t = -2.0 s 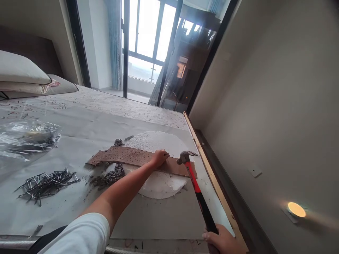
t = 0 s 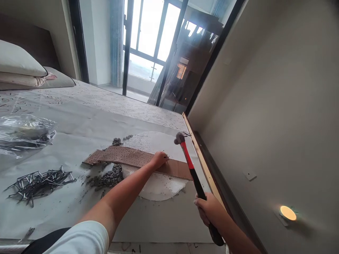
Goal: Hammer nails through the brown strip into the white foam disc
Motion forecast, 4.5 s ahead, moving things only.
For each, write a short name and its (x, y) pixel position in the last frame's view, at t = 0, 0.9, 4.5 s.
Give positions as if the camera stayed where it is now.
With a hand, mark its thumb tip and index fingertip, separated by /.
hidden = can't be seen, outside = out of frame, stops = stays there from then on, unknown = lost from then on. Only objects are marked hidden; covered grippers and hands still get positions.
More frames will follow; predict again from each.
red and black claw hammer: (194, 174) (190, 180) (202, 199)
right hand: (193, 203)/(198, 205) (192, 208)/(196, 208) (203, 234)/(206, 241)

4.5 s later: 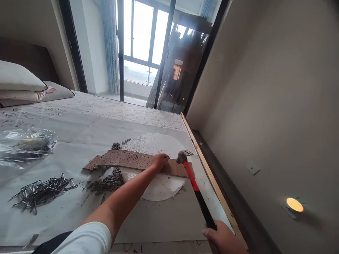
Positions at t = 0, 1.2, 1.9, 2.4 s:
red and black claw hammer: (199, 196) (194, 169) (187, 184) (185, 181)
right hand: (201, 230)/(204, 237) (195, 195)/(199, 195) (191, 209)/(194, 206) (189, 207)/(192, 205)

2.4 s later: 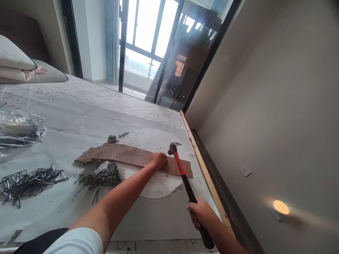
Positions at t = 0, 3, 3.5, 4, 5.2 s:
red and black claw hammer: (185, 181) hidden hidden (201, 186) (186, 181)
left hand: (167, 158)/(167, 159) (170, 152)/(171, 152) (171, 154)/(171, 154) (170, 155)/(170, 156) (169, 157)/(169, 158)

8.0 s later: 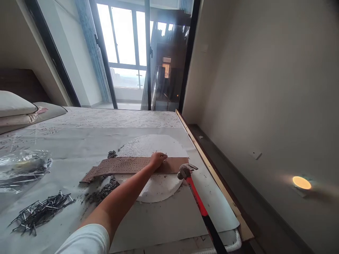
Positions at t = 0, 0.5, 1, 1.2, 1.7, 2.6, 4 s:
red and black claw hammer: hidden hidden (198, 193) (190, 180) (184, 173) (184, 176) (152, 225)
steel nail: (166, 157) (166, 158) (167, 160) (166, 160) (167, 160) (166, 161) (123, 184)
left hand: (167, 157)/(167, 158) (168, 157)/(168, 158) (168, 158)/(167, 161) (167, 159)/(167, 160) (167, 160)/(167, 161) (166, 161)/(167, 163) (127, 182)/(130, 185)

